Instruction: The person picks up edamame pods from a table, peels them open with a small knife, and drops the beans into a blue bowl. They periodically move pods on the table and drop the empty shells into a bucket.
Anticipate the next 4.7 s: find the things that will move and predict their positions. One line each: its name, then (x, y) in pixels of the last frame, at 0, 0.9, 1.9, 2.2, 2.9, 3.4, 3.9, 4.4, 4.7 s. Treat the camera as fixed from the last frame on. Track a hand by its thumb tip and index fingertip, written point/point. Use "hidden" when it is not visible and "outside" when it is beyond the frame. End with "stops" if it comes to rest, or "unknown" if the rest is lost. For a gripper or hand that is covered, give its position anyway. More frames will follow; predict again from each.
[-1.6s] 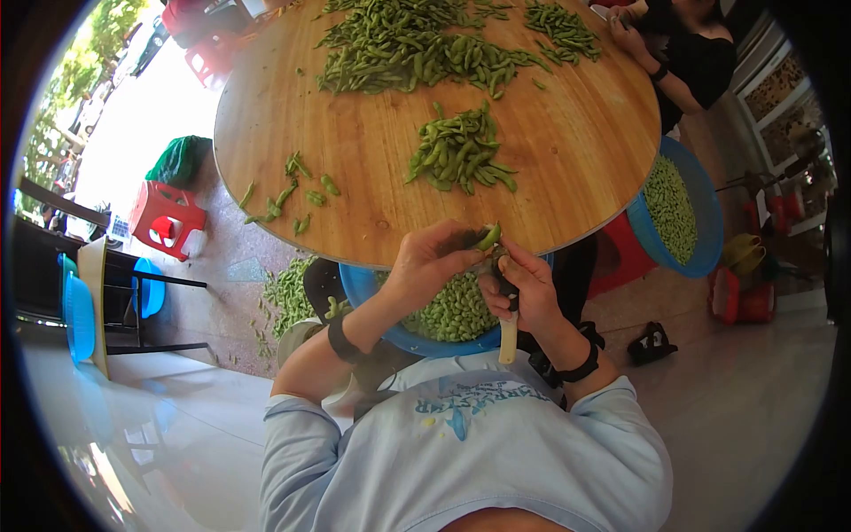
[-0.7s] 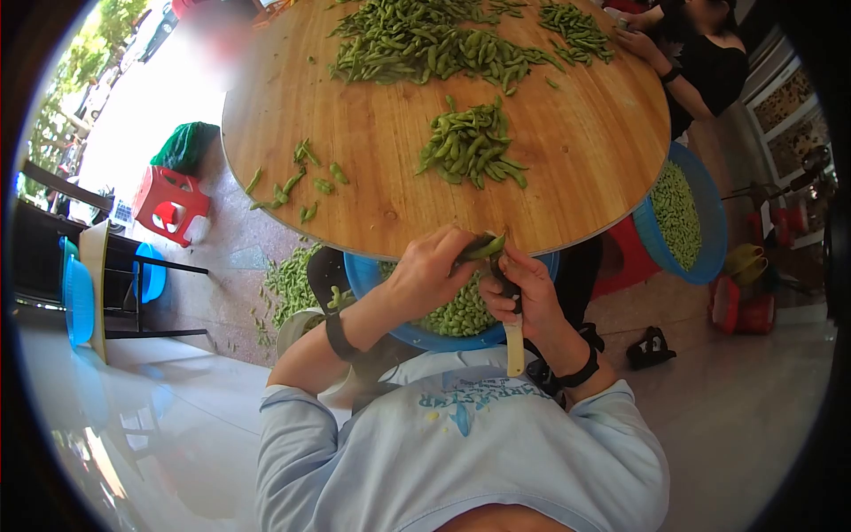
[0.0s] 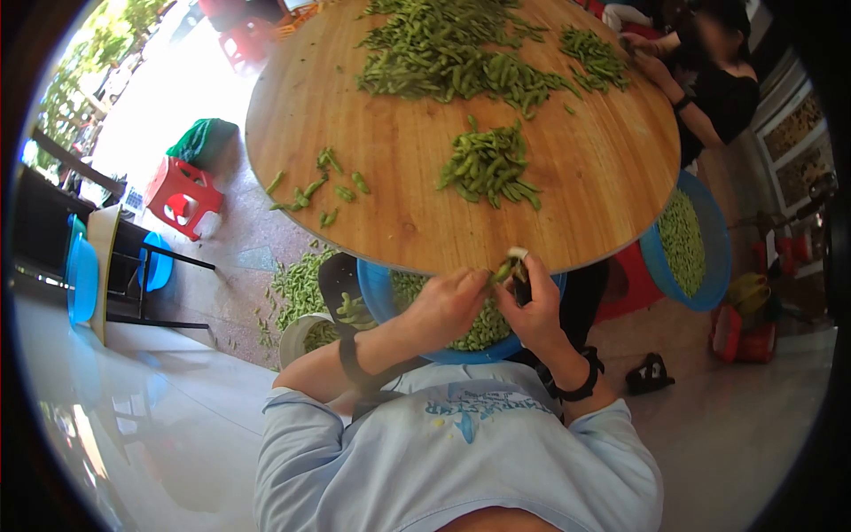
small knife with cream handle: (520, 286) (506, 339) (510, 335) (503, 333) (508, 316) (508, 310) (539, 326) (531, 317) (519, 318)
long green edamame pod: (503, 271) (479, 297) (482, 280) (478, 280) (485, 312) (435, 263) (386, 215) stops
left hand: (484, 295)/(489, 276) (472, 314)/(475, 297) (474, 286)/(479, 279) (468, 282)/(473, 275) (478, 316)/(477, 322) (435, 220)/(439, 207) (496, 179)/(495, 169) (499, 246)/(504, 253) (485, 247)/(490, 251)
right hand: (501, 285)/(514, 254) (487, 303)/(486, 292) (496, 293)/(478, 270) (488, 295)/(477, 266) (493, 318)/(490, 301) (497, 317)/(499, 300) (530, 287)/(514, 271) (535, 263)/(514, 238) (521, 264)/(499, 244)

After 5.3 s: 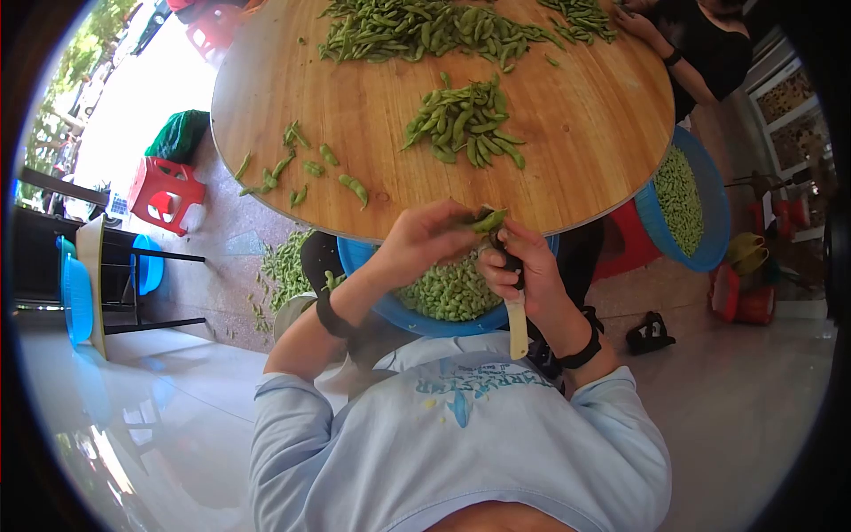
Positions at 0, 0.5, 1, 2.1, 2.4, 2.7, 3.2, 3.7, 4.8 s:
small knife with cream handle: (515, 303) (504, 314) (499, 255) (498, 283) (505, 275) (512, 272) (496, 285) (550, 280) (519, 309)
long green edamame pod: (489, 222) (478, 224) (481, 237) (472, 277) (466, 272) (463, 266) (358, 162) stops
green edamame pod: hidden hidden hidden hidden hidden hidden hidden (538, 157) (490, 234)
left hand: (465, 227)/(475, 227) (464, 243)/(462, 233) (459, 260)/(468, 244) (454, 290)/(461, 268) (447, 294)/(460, 274) (460, 283)/(463, 260) (479, 170)/(497, 157) (530, 175)/(531, 165) (468, 229)/(479, 232)
right hand: (508, 233)/(487, 223) (497, 240)/(480, 238) (477, 255)/(493, 215) (489, 283)/(486, 265) (496, 280)/(492, 260) (501, 271)/(500, 256) (477, 286)/(480, 269) (565, 225)/(554, 195) (512, 243)/(489, 231)

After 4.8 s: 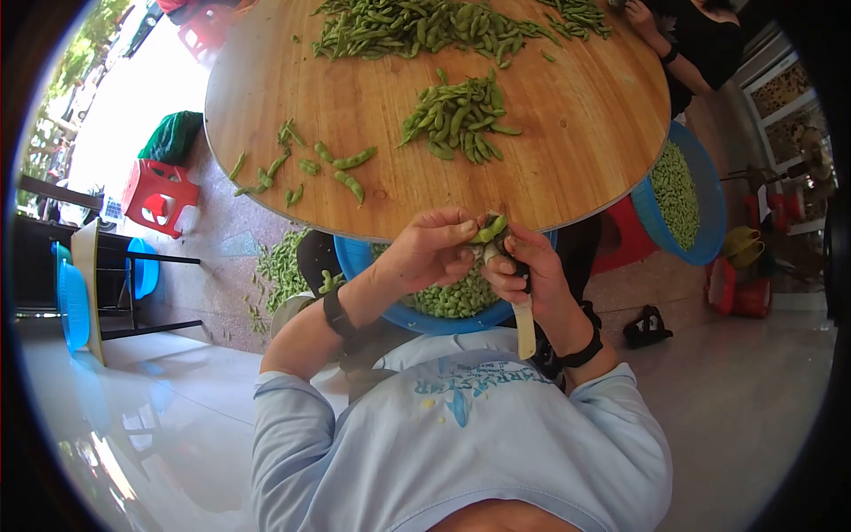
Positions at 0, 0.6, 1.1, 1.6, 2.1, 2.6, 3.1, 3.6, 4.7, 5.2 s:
small knife with cream handle: (521, 306) (517, 311) (503, 249) (490, 267) (487, 275) (503, 269) (515, 265) (510, 292) (513, 305) (507, 311)
green edamame pod: (491, 230) (492, 222) (482, 231) (469, 270) (469, 274) (393, 233) (312, 190) stops
green edamame pod: hidden hidden hidden hidden hidden hidden hidden (466, 206) (472, 229) (469, 230)
left hand: (468, 226)/(479, 229) (471, 239)/(474, 229) (467, 258)/(468, 253) (458, 286)/(457, 282) (463, 279)/(473, 266) (389, 240)/(400, 224) (443, 170)/(442, 152) (457, 215)/(462, 204) (456, 238)/(465, 233) (454, 238)/(455, 223)
right hand: (514, 239)/(490, 227) (509, 236)/(486, 221) (484, 249)/(490, 209) (483, 270)/(479, 253) (480, 279)/(477, 262) (482, 276)/(486, 262) (499, 271)/(497, 254) (499, 235)/(479, 207) (496, 236)/(473, 223) (490, 239)/(470, 229)

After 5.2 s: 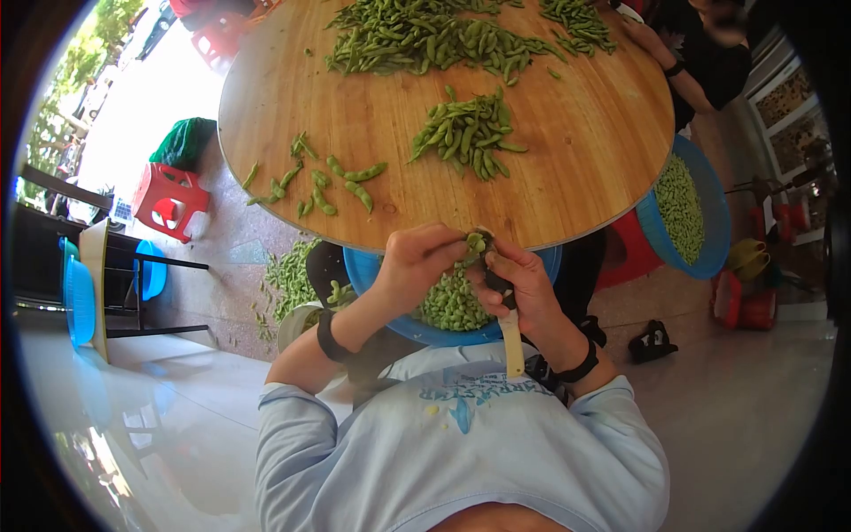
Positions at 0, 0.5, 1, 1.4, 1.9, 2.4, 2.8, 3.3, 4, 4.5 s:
small knife with cream handle: (509, 323) (495, 267) (495, 280) (498, 281) (502, 276) (525, 296) (524, 304) (507, 297) (510, 298) (508, 285)
green edamame pod: (475, 245) (479, 255) (398, 185) (345, 142) (362, 143) hidden hidden hidden hidden hidden
short green edamame pod: hidden hidden hidden hidden hidden hidden (420, 149) (476, 221) (480, 245) hidden
bunch of empty edamame shells: (293, 174) (293, 174) (293, 174) (259, 156) hidden hidden hidden hidden hidden hidden
left hand: (460, 252)/(461, 238) (461, 270)/(473, 253) (373, 193)/(374, 164) (289, 165)/(290, 144) (353, 175)/(349, 143) (427, 141)/(436, 127) (420, 155)/(428, 140) (461, 233)/(466, 228) (462, 241)/(469, 243) (400, 237)/(404, 222)
right hand: (494, 253)/(476, 243) (481, 263)/(489, 236) (487, 279)/(486, 265) (489, 282)/(489, 268) (486, 281)/(492, 267) (493, 275)/(490, 261) (510, 263)/(493, 240) (492, 243)/(474, 212) (488, 265)/(476, 233) (498, 284)/(497, 263)

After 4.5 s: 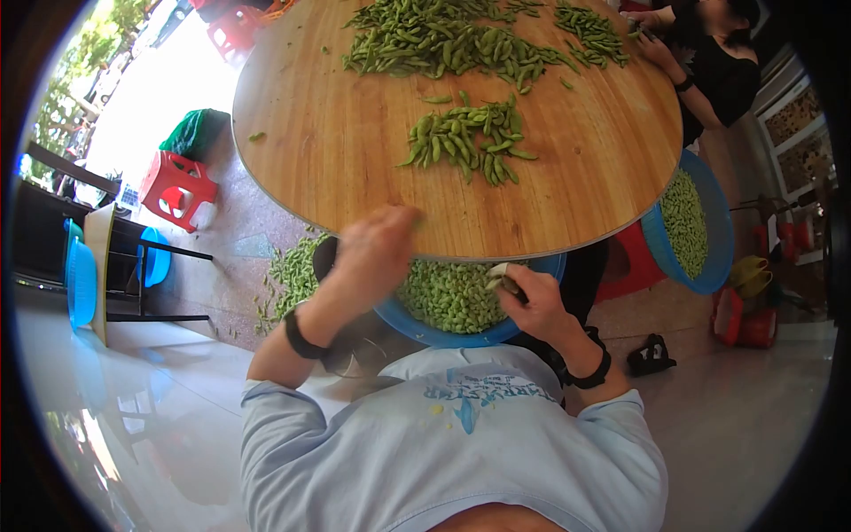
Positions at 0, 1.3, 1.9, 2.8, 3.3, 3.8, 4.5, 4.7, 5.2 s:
small knife with cream handle: (512, 289) (507, 309) (514, 278) (504, 289) (520, 312) (517, 305) (513, 305) (522, 316) (516, 313)
short green edamame pod: hidden (479, 241) (494, 262) (398, 192) (350, 159) stops
green edamame pod: hidden hidden hidden hidden hidden (503, 219) (502, 228) (496, 243) (496, 236)
left hand: (409, 236)/(414, 221) (467, 247)/(470, 238) (484, 266)/(490, 264) (364, 194)/(374, 179) (429, 134)/(437, 120) (480, 232)/(486, 231) (479, 231)/(485, 231) (471, 234)/(478, 244) (479, 241)/(477, 243)
right hand: (503, 288)/(503, 266) (493, 260)/(478, 229) (497, 275)/(499, 249) (490, 297)/(492, 274) (498, 279)/(488, 253) (514, 246)/(492, 221) (511, 251)/(495, 222) (513, 255)/(488, 239) (511, 249)/(494, 239)

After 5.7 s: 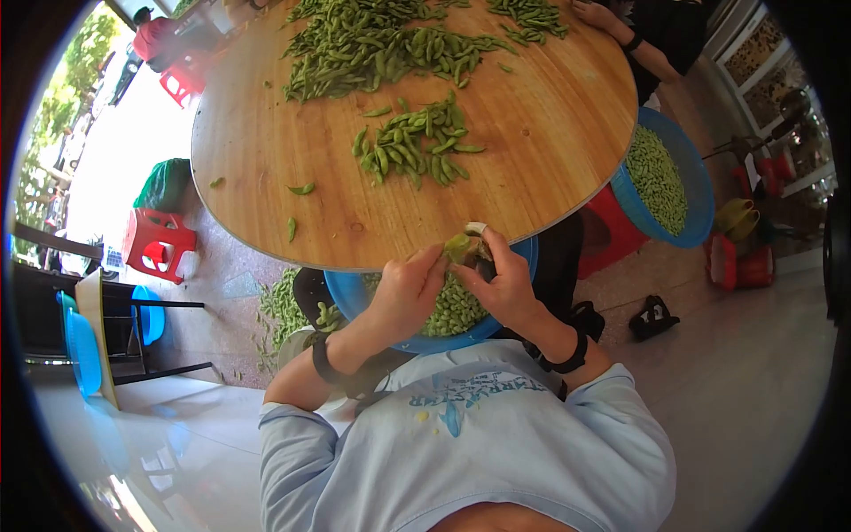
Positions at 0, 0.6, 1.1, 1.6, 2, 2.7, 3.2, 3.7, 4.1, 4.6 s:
small knife with cream handle: (485, 267) hidden hidden (495, 310) (468, 291) (460, 284) (482, 314) (472, 309) (475, 304) (477, 288)
green edamame pod: (457, 245) (448, 275) (448, 289) (454, 285) (371, 254) (242, 202) stops
green edamame pod: hidden hidden hidden hidden hidden (391, 196) (452, 256) (441, 255) (445, 265) (448, 262)
left hand: (441, 264)/(440, 261) (450, 280)/(447, 293) (446, 295)/(450, 300) (453, 303)/(454, 281) (292, 192)/(300, 175) (384, 206)/(389, 196) (437, 261)/(440, 252) (429, 257)/(431, 248) (427, 254)/(438, 257) (434, 257)/(434, 251)
right hand: (457, 268)/(469, 232) (467, 280)/(464, 256) (460, 303)/(463, 291) (462, 288)/(464, 279) (454, 299)/(450, 286) (453, 282)/(441, 266) (463, 273)/(442, 244) (454, 271)/(435, 238) (452, 283)/(432, 257) (456, 275)/(449, 253)

